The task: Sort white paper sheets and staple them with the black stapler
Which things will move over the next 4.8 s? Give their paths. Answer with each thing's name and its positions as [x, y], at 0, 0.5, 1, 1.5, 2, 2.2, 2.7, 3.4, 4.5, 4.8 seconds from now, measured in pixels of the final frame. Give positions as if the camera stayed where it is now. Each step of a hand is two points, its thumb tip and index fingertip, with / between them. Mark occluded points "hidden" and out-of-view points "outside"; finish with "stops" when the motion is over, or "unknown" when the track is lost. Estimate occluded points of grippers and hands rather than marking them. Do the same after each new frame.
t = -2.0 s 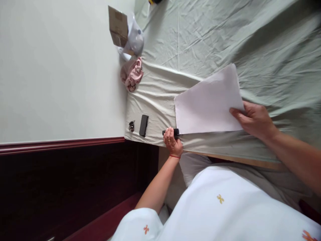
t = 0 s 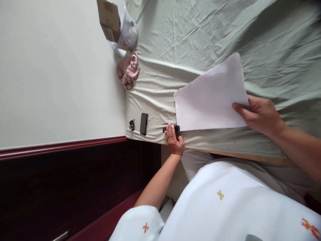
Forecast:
stack of white paper sheets: [212, 100] [217, 93] [216, 93] [217, 94] [217, 94] [217, 94] [220, 90] [205, 108] [214, 98] [215, 98]
black stapler: [172, 129] [175, 130] [171, 132] [173, 131] [172, 130] [172, 128] [174, 130] [180, 145] stops
left hand: [177, 137]/[172, 125] [176, 137]/[167, 126] [174, 138]/[167, 131] [174, 138]/[176, 135] [175, 137]/[175, 132] [176, 137]/[174, 129] [175, 137]/[174, 129] [165, 139]/[175, 132] [183, 135]/[182, 136] [183, 133]/[182, 136]
right hand: [233, 106]/[231, 106] [240, 102]/[235, 101] [238, 102]/[234, 100] [239, 102]/[234, 101] [239, 102]/[235, 102] [239, 103]/[235, 101] [241, 102]/[240, 103] [237, 110]/[235, 104] [243, 96]/[245, 99] [244, 96]/[246, 100]

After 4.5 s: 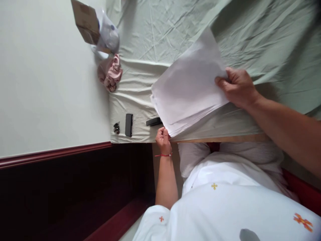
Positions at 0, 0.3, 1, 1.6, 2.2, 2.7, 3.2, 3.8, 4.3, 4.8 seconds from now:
stack of white paper sheets: [191, 87] [192, 87] [190, 89] [191, 89] [191, 90] [193, 91] [191, 89] [184, 85] [185, 94] [175, 92]
left hand: [166, 128]/[167, 130] [167, 126]/[167, 130] [166, 124]/[164, 126] [167, 124]/[166, 126] [162, 125]/[166, 128] [164, 124]/[167, 128] [161, 124]/[165, 127] [164, 130]/[159, 126] [159, 132]/[163, 124] [162, 134]/[149, 124]

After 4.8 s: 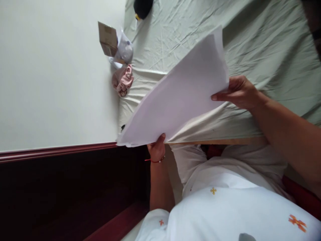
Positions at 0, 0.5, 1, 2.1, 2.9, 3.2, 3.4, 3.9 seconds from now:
stack of white paper sheets: [178, 97] [184, 104] [184, 106] [188, 102] stops
left hand: [165, 134]/[154, 125] [173, 133]/[164, 125] unknown
right hand: [212, 101]/[213, 94] [210, 108]/[213, 105] [209, 110]/[211, 105] [208, 97]/[208, 96] [205, 101]/[207, 102] stops

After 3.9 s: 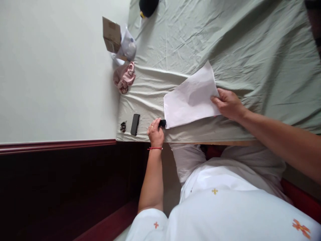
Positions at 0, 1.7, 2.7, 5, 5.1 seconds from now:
left hand: [162, 127]/[163, 118] [171, 129]/[172, 126] [169, 133]/[167, 129] unknown
right hand: [207, 99]/[209, 101] [209, 98]/[208, 98] [209, 97]/[210, 98] [212, 97]/[213, 96] [214, 95]/[213, 94]

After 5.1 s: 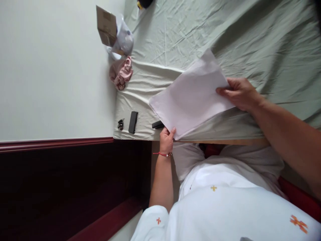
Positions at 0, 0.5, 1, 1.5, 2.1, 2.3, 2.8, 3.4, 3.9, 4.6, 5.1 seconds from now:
stack of white paper sheets: [193, 98] [197, 95] [196, 90] [200, 93] [188, 91] [181, 89] [190, 97] [190, 97] [199, 94] [197, 98] [196, 98]
left hand: [177, 126]/[173, 125] [176, 126]/[171, 131] [175, 128]/[172, 131] [176, 125]/[173, 133] [170, 129]/[167, 124] [168, 130]/[163, 125] [174, 129]/[167, 123] [181, 127]/[178, 127] [180, 124]/[176, 126] [173, 126]/[169, 130] [160, 131]/[158, 129]
right hand: [215, 92]/[215, 92] [217, 91]/[212, 90] [217, 87]/[219, 86] [218, 86]/[218, 88] [216, 95]/[216, 90] [217, 99]/[216, 90] [215, 104]/[217, 99] [213, 102]/[216, 101] [217, 92]/[216, 90] [210, 97]/[209, 95] [209, 97]/[208, 95]

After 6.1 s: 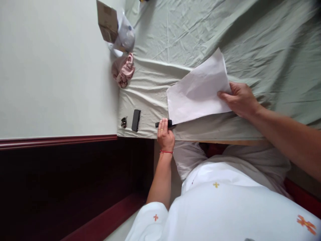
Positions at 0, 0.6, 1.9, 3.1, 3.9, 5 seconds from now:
stack of white paper sheets: [200, 92] [201, 90] [195, 99] [201, 88] stops
black stapler: [164, 124] [166, 125] [157, 120] stops
left hand: [169, 130]/[168, 117] [172, 126]/[166, 117] [173, 122]/[172, 121] [168, 121]/[172, 127] stops
right hand: [216, 94]/[215, 93] [219, 93]/[216, 91] [219, 92]/[224, 93] [228, 85]/[234, 88] [227, 85]/[232, 89] [222, 84]/[224, 86]

